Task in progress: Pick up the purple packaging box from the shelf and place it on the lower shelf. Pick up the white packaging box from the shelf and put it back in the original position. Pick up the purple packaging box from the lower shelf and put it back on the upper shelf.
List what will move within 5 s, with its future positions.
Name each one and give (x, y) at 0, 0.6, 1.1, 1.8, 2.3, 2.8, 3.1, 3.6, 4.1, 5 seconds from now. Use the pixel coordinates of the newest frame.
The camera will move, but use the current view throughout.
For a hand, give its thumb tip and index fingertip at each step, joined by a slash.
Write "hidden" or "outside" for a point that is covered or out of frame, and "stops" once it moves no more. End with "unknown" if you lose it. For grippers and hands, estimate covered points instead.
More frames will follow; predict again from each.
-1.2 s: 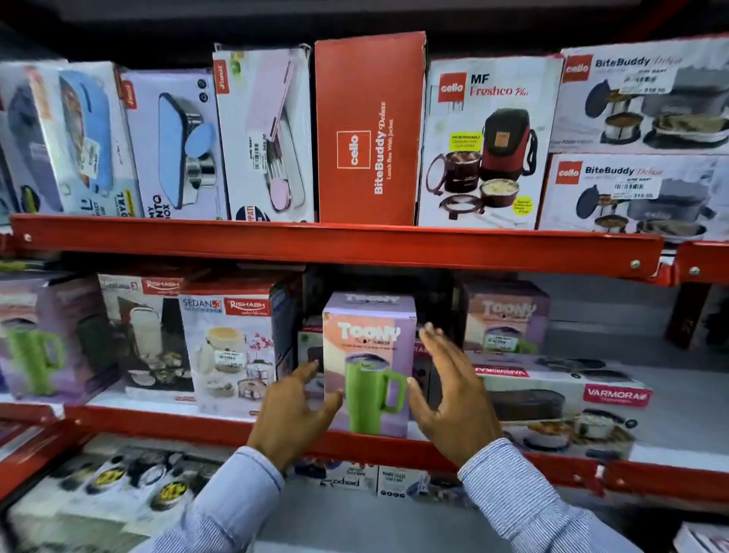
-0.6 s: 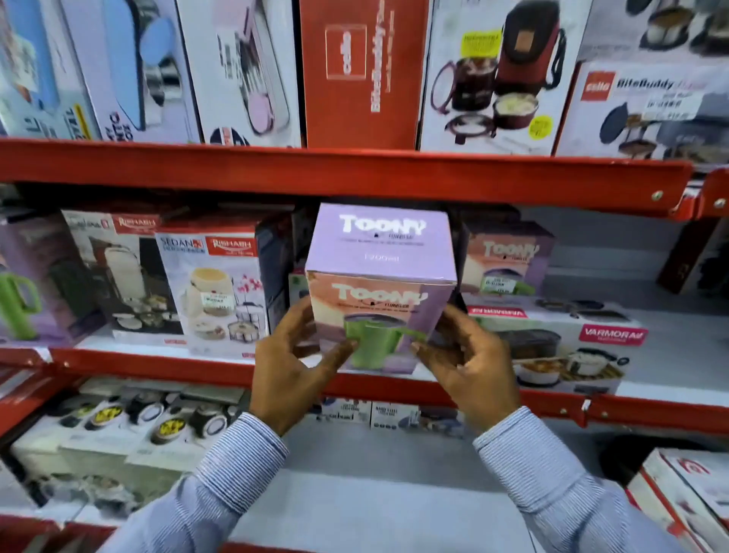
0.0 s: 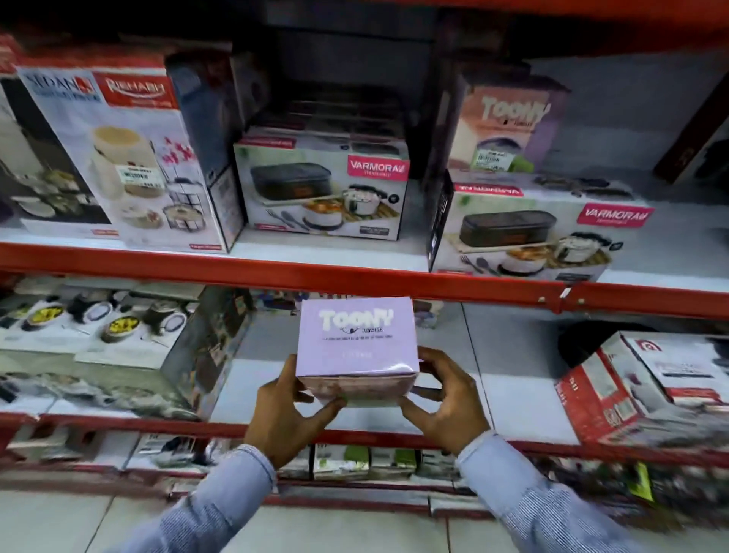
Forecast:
purple Toony tumbler box: (357, 351) (374, 361) (374, 361) (374, 361) (374, 361) (374, 361) (374, 361) (374, 361) (382, 371) (559, 174)
white Varmora lunch box carton: (535, 228) (535, 228) (535, 228) (548, 191) (334, 194) (314, 211) stops
left hand: (348, 402)/(324, 372) (315, 382)/(310, 340) (435, 282)/(405, 216) (442, 217)/(431, 174) (250, 224)/(236, 203) (237, 235)/(220, 220) (234, 231)/(224, 224) (301, 375)/(285, 334) (357, 400)/(345, 359) (511, 205)/(494, 153)
right hand: (400, 394)/(405, 350) (422, 394)/(425, 353) (529, 269)/(586, 218) (621, 224)/(636, 202) (424, 234)/(431, 204) (402, 248)/(407, 223) (401, 251)/(406, 227) (449, 358)/(451, 338) (415, 389)/(417, 354) (601, 193)/(613, 153)

